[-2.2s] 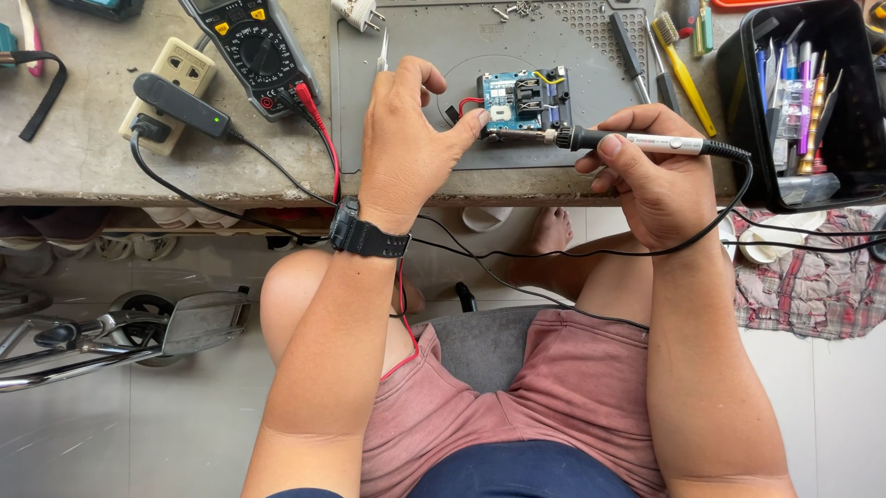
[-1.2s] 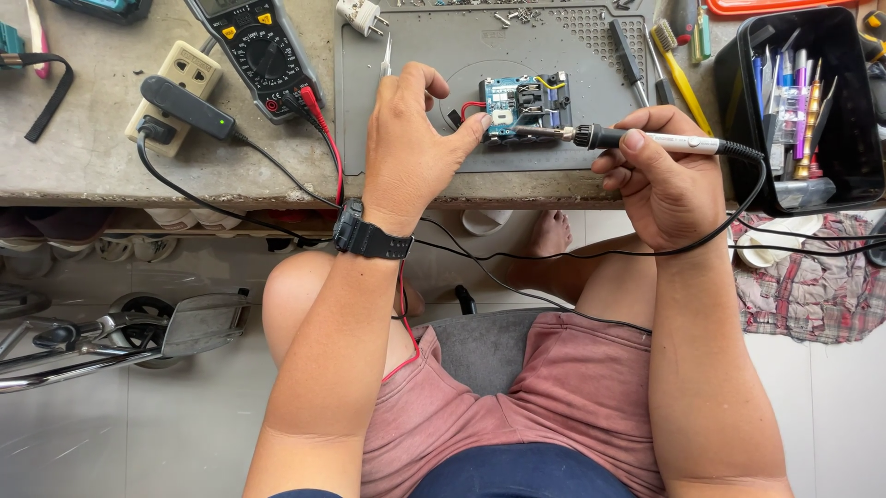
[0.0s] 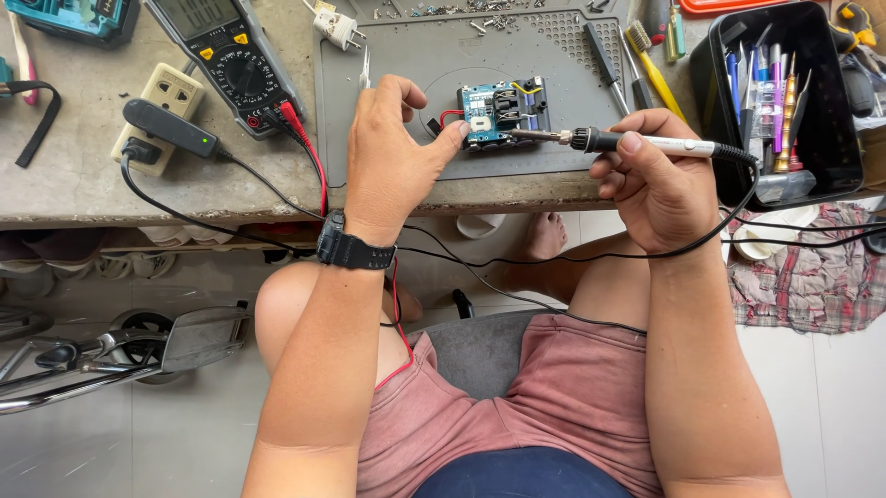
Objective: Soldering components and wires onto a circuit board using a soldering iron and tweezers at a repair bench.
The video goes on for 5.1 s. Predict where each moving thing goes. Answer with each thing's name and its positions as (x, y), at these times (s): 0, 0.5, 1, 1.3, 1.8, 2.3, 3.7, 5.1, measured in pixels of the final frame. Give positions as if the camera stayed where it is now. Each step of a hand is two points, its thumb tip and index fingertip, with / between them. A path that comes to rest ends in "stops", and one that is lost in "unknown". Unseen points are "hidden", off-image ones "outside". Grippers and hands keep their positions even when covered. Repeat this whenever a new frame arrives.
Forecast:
black and white soldering iron: (620, 142) (620, 143) (617, 143) (617, 142) (639, 133) (639, 134) (658, 142) (661, 168)
metal tweezers: (365, 76) (366, 75) (366, 76) (364, 76) (362, 77) (354, 76) (371, 76) (501, 94)
left hand: (460, 128)/(422, 111) (460, 128)/(422, 111) (460, 128)/(422, 111) (459, 129)/(422, 109) (459, 128)/(422, 109) (337, 102)/(348, 65) (366, 95)/(354, 95) (517, 95)/(516, 90)
right hand: (624, 137)/(622, 131) (621, 138)/(621, 131) (618, 137)/(619, 131) (619, 139)/(619, 132) (644, 128)/(642, 121) (644, 128)/(641, 119) (663, 139)/(660, 127) (666, 161)/(665, 156)

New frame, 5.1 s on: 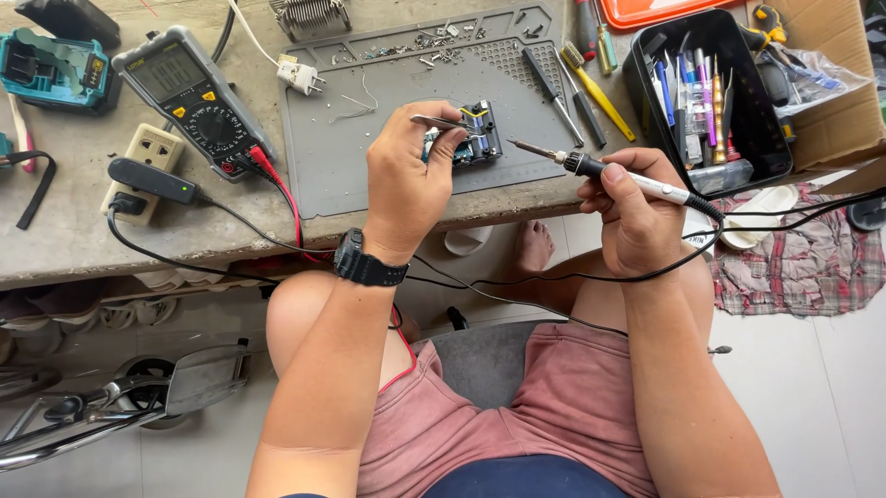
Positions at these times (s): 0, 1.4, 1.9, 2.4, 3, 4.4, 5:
black and white soldering iron: (609, 173) (610, 174) (609, 174) (608, 174) (620, 164) (585, 141) (601, 181)
metal tweezers: (443, 123) (460, 139) (452, 135) (453, 133) (466, 135) (457, 126) (459, 128)
left hand: (458, 122)/(456, 118) (482, 144)/(477, 143) (470, 138)/(469, 138) (472, 138)/(469, 138) (466, 132)/(476, 137) (475, 130)/(473, 132) (466, 133)/(471, 134)
right hand: (612, 166)/(612, 162) (612, 168)/(611, 163) (612, 171)/(611, 166) (612, 169)/(610, 165) (631, 162)/(626, 152) (591, 159)/(602, 117) (607, 172)/(599, 169)

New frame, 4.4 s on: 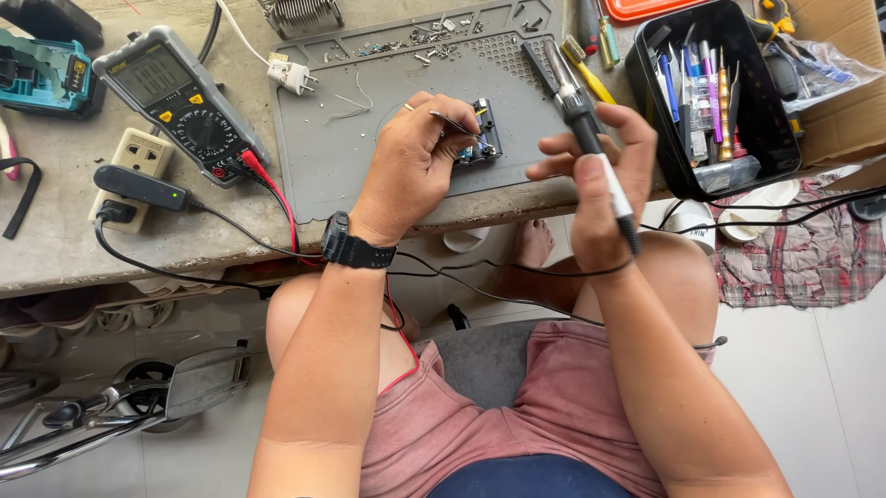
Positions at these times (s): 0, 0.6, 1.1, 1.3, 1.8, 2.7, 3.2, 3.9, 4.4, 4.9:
black and white soldering iron: (588, 138) (605, 179) (590, 189) (586, 187) (585, 189) (583, 191) (584, 190) (593, 187) stops
right hand: (596, 157)/(607, 114) (611, 170)/(603, 166) (594, 178)/(589, 177) (592, 179)/(586, 178) (590, 181)/(584, 181) (588, 183)/(583, 179) (588, 182)/(583, 180) (599, 177)/(591, 176) stops

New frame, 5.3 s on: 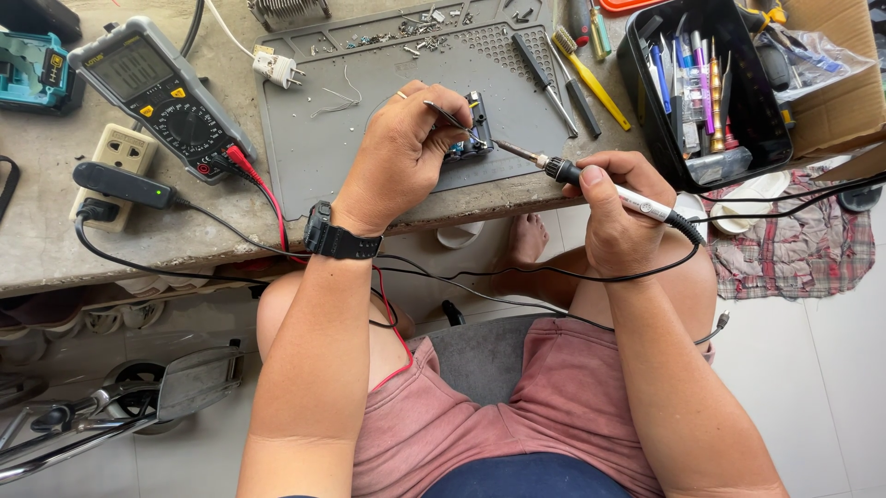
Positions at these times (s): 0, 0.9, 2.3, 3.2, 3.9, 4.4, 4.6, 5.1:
black and white soldering iron: (584, 178) (588, 173) (524, 124) (568, 160) (568, 161) (568, 161) (568, 161) (559, 184)
metal tweezers: (451, 119) (450, 119) (312, 103) (426, 123) (430, 124) (432, 118) (434, 118) (430, 105)
left hand: (456, 127)/(463, 127) (457, 128)/(460, 122) (338, 101)/(330, 93) (446, 127)/(441, 122) (443, 123)/(439, 123) (450, 116)/(449, 120) (451, 117)/(452, 120) (444, 116)/(448, 116)
right hand: (591, 169)/(583, 167) (594, 162)/(587, 160) (515, 146)/(502, 131) (551, 165)/(565, 140) (550, 162)/(563, 137) (552, 164)/(561, 141) (554, 165)/(563, 142) (551, 186)/(555, 170)

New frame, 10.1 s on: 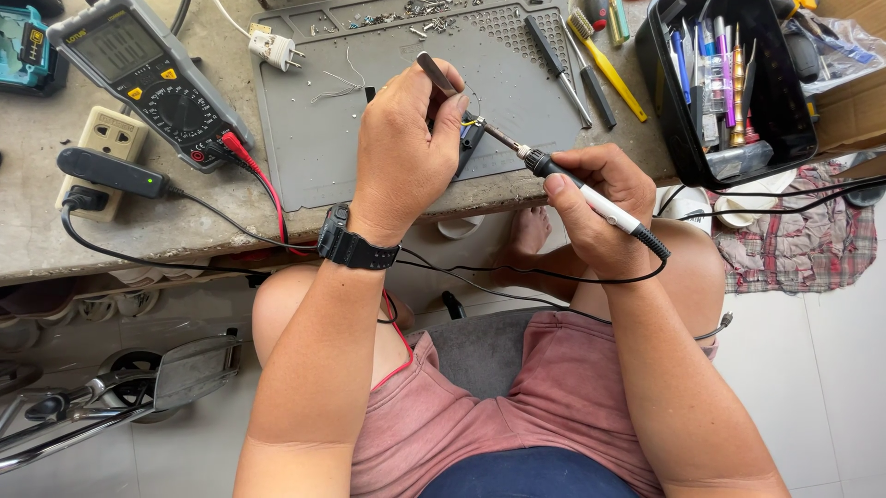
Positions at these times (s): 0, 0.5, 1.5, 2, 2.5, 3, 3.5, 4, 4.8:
black and white soldering iron: (563, 177) (559, 182) (556, 182) (558, 181) (572, 174) (584, 176) (577, 178) stops
right hand: (553, 178)/(558, 165) (548, 185)/(554, 173) (545, 188)/(552, 171) (546, 187)/(554, 169) (560, 178)/(569, 161) (574, 175)/(581, 162) (566, 178)/(572, 167) stops

